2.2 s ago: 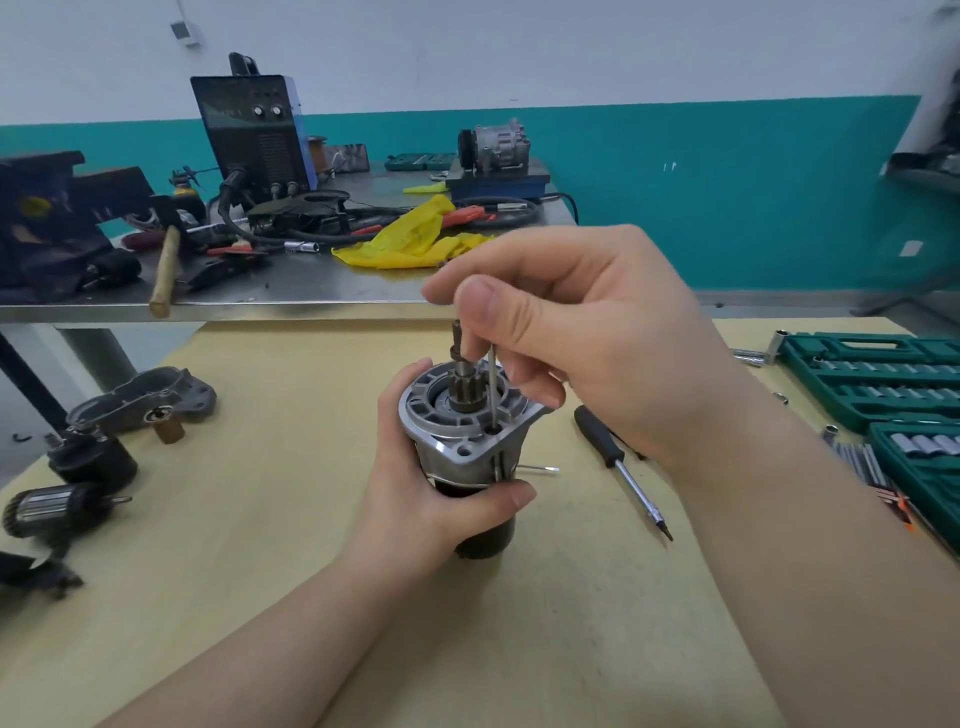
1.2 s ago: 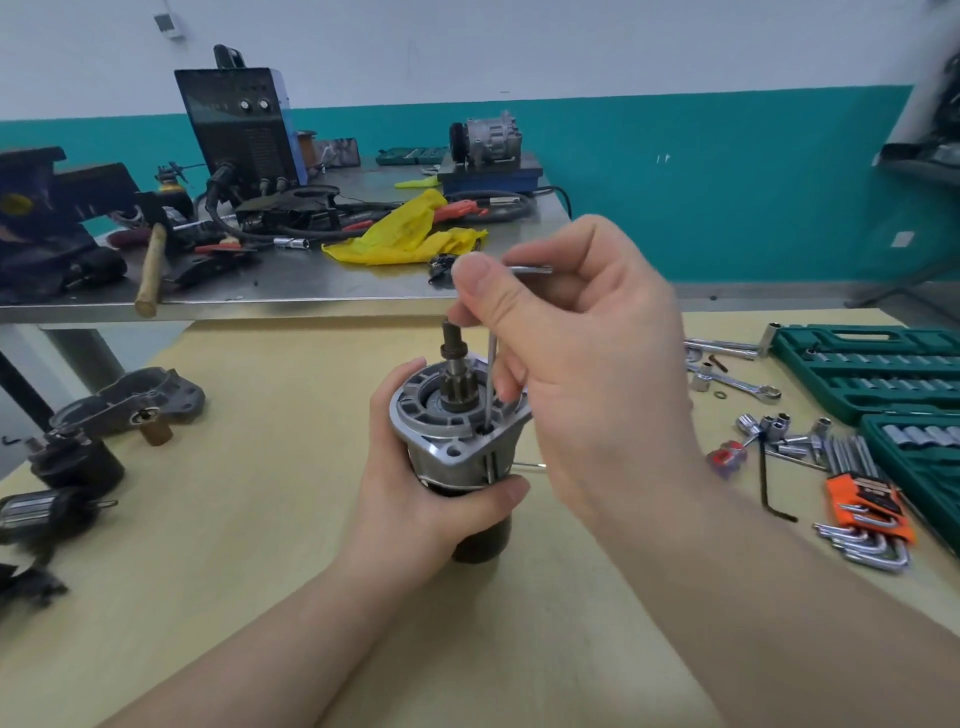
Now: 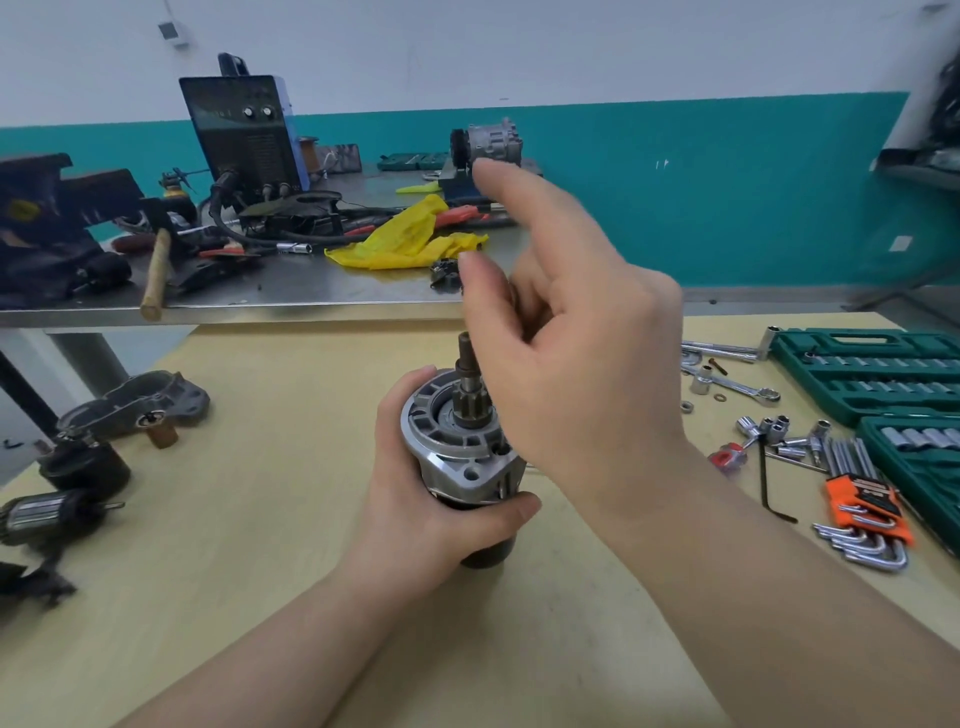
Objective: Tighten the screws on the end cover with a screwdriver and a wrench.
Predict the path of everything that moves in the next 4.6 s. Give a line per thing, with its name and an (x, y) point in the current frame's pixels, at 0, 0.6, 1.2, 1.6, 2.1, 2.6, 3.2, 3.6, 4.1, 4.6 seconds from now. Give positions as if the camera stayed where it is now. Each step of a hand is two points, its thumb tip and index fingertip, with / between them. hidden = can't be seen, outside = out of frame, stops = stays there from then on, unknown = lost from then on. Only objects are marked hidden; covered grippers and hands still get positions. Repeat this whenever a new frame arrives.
silver L-shaped hex key: hidden (500, 386) (482, 341) (500, 356) (508, 426) (486, 366) (496, 366) (482, 356) (502, 355) (511, 364)
left hand: (527, 496)/(447, 367) (528, 503)/(450, 371) (522, 494)/(439, 369) (511, 502)/(439, 369) (516, 509)/(449, 376) (517, 514)/(452, 384) (516, 506)/(446, 371) (513, 506)/(447, 378) (513, 501)/(442, 374) (519, 511)/(450, 375)
right hand: (486, 259)/(486, 199) (477, 302)/(462, 309) (483, 315)/(459, 245) (511, 278)/(455, 285) (469, 267)/(446, 276) (463, 330)/(385, 334) (471, 301)/(498, 300) (455, 346)/(423, 272) (487, 321)/(456, 266) (520, 277)/(464, 309)

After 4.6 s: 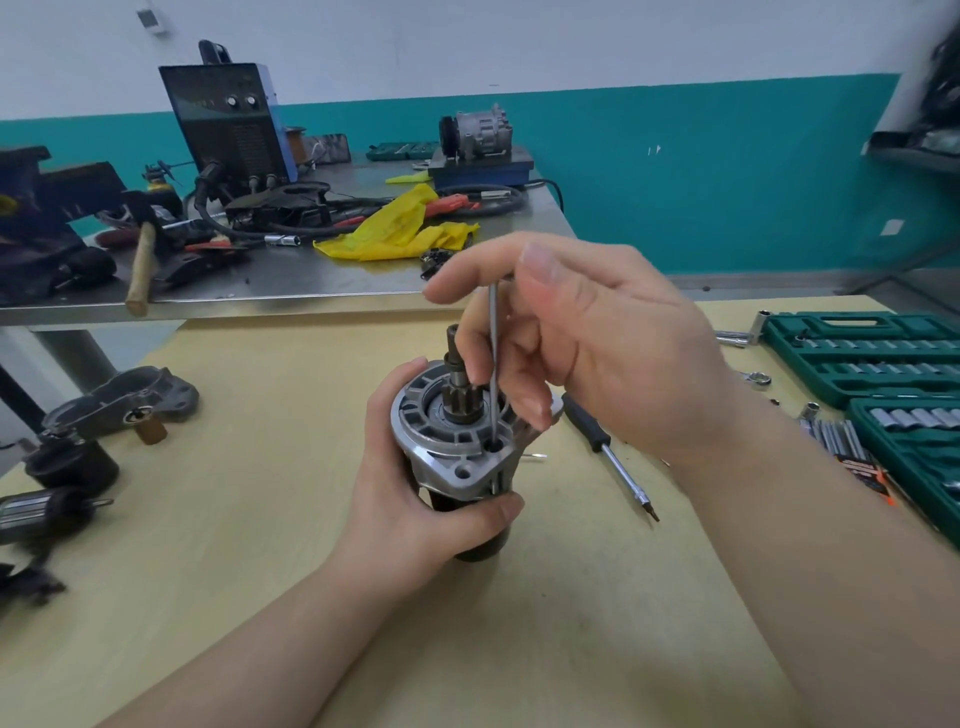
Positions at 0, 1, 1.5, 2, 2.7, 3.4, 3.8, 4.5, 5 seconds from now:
starter motor with silver end cover: (462, 440) (464, 437) (467, 440) (462, 439) (475, 455) (479, 451) (458, 447) (449, 446) (449, 444)
silver L-shaped hex key: (494, 348) (506, 397) (508, 369) (494, 383) (472, 408) (506, 259) (558, 426) (521, 445) (524, 443)
left hand: (508, 498)/(437, 363) (522, 501)/(432, 367) (508, 502)/(438, 364) (507, 505)/(440, 364) (499, 517)/(453, 375) (518, 517)/(442, 375) (490, 519)/(432, 365) (483, 515)/(424, 360) (486, 511)/(425, 361)
right hand: (501, 259)/(445, 293) (484, 257)/(438, 200) (501, 297)/(475, 302) (482, 290)/(484, 299) (429, 331)/(457, 337) (530, 269)/(487, 265) (526, 426)/(521, 432) (490, 448)/(488, 455) (498, 441)/(497, 456)

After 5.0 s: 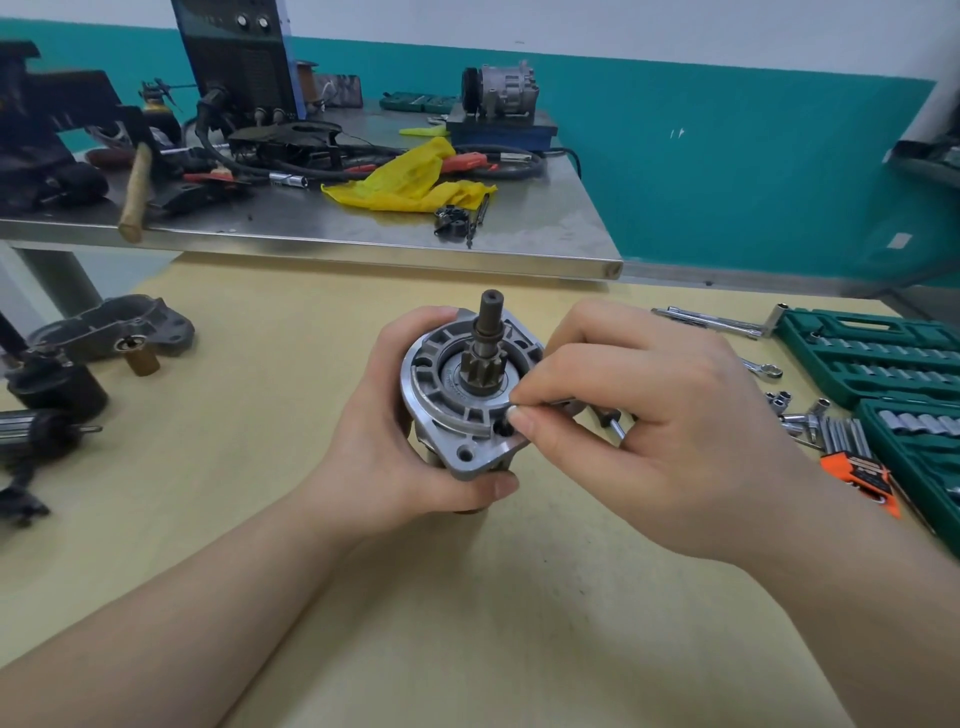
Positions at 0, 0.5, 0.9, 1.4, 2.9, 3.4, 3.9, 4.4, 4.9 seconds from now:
starter motor with silver end cover: (471, 399) (472, 391) (474, 390) (475, 393) (483, 397) (512, 417) (503, 414) (497, 413) (496, 407)
silver L-shaped hex key: (558, 402) (572, 402) (577, 380) (583, 351) hidden (620, 403) (599, 422) (546, 432) (594, 394)
left hand: (503, 471)/(453, 310) (513, 453)/(445, 306) (537, 458)/(438, 323) (528, 455)/(445, 320) (555, 445)/(446, 327) (569, 474)/(482, 337) (557, 466)/(479, 328) (555, 460)/(474, 326) (553, 459)/(470, 321)
right hand: (531, 398)/(528, 414) (546, 386)/(553, 411) (549, 388)/(580, 397) (551, 348)/(543, 360) (550, 409)/(565, 402) (603, 409)/(599, 416) (576, 427)/(575, 432) (572, 422)/(591, 442) (578, 397)/(591, 421)

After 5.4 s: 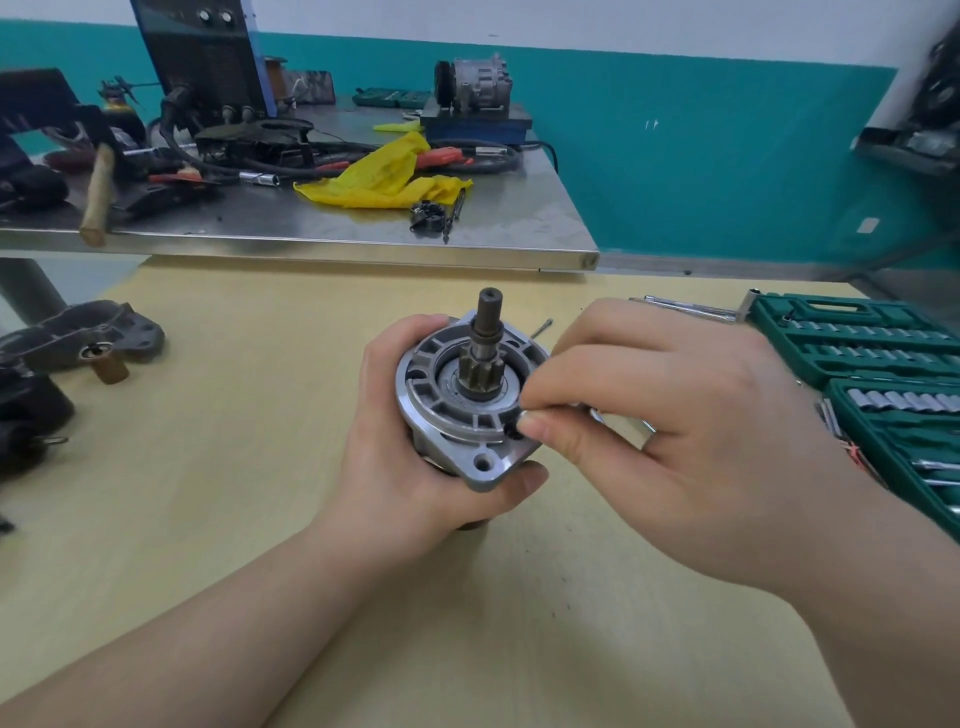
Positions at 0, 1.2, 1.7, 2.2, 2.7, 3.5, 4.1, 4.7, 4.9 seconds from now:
starter motor with silver end cover: (471, 405) (469, 402) (453, 413) (443, 392) (442, 389) (429, 394) (441, 391) (454, 394) (449, 388)
silver L-shaped hex key: (573, 408) hidden (577, 332) (554, 405) (567, 417) (579, 425) stops
long socket-head screw: (542, 327) (542, 327) (542, 327) (542, 327) (542, 327) (535, 329) (497, 277) (460, 350) (482, 335)
left hand: (529, 455)/(445, 317) (529, 447)/(447, 312) (453, 490)/(431, 335) (402, 449)/(450, 360) (462, 446)/(460, 384) (460, 452)/(468, 376) (469, 449)/(475, 378) (493, 431)/(492, 366) (489, 435)/(489, 364)

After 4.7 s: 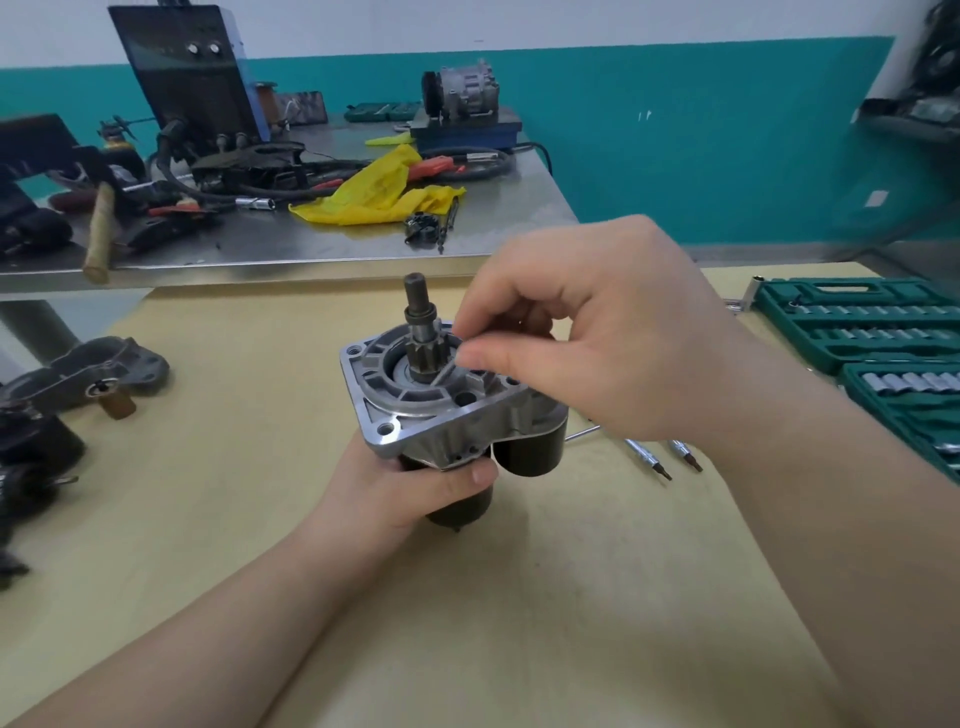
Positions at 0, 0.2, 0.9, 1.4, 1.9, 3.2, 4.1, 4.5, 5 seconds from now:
starter motor with silver end cover: (450, 411) (444, 406) (435, 413) (419, 411) (437, 406) stops
silver L-shaped hex key: (583, 432) (583, 432) (583, 432) (583, 432) (583, 432) (452, 278) (451, 274) (478, 279) (412, 290)
long socket-head screw: (446, 371) (467, 354) (445, 396) (449, 401) (442, 399) (445, 399) (456, 399) stops
left hand: (490, 447)/(488, 379) (487, 452)/(485, 378) (482, 451)/(482, 381) (479, 457)/(482, 391) (477, 454)/(471, 381) (469, 439)/(462, 377) (478, 437)/(457, 373) (477, 431)/(461, 365) (475, 440)/(463, 374)
right hand: (470, 343)/(465, 327) (488, 320)/(480, 305) (465, 393)/(452, 396) (473, 420)/(457, 388) (539, 313)/(520, 315) (455, 292)/(441, 273) (396, 313)/(438, 292) (447, 319)/(405, 285) (417, 317)/(384, 289)

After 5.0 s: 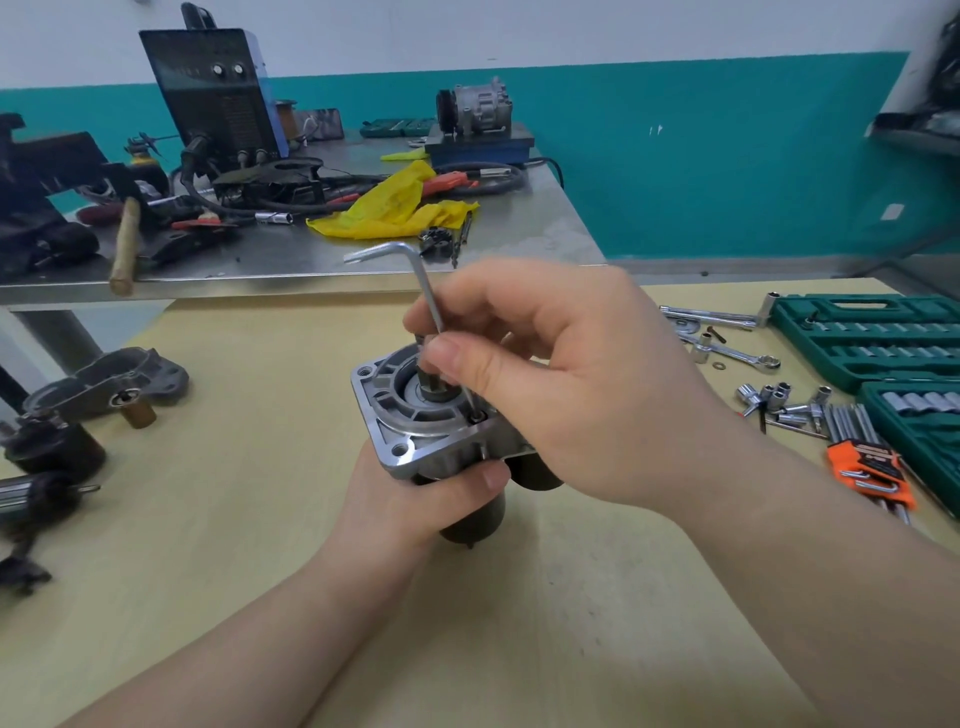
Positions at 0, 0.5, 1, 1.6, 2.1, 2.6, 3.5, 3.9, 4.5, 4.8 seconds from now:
silver L-shaped hex key: (435, 312) (466, 299) (475, 303) (479, 297) (474, 306) (476, 369) (442, 289) (471, 399) (461, 316) (473, 315)
right hand: (439, 337)/(407, 310) (436, 324)/(412, 290) (429, 341)/(460, 332) (452, 327)/(450, 314) (450, 339)/(471, 342) (446, 268)/(409, 237) (435, 296)/(406, 226) (428, 270)/(385, 227) (439, 237)/(372, 275) (455, 223)/(495, 246)

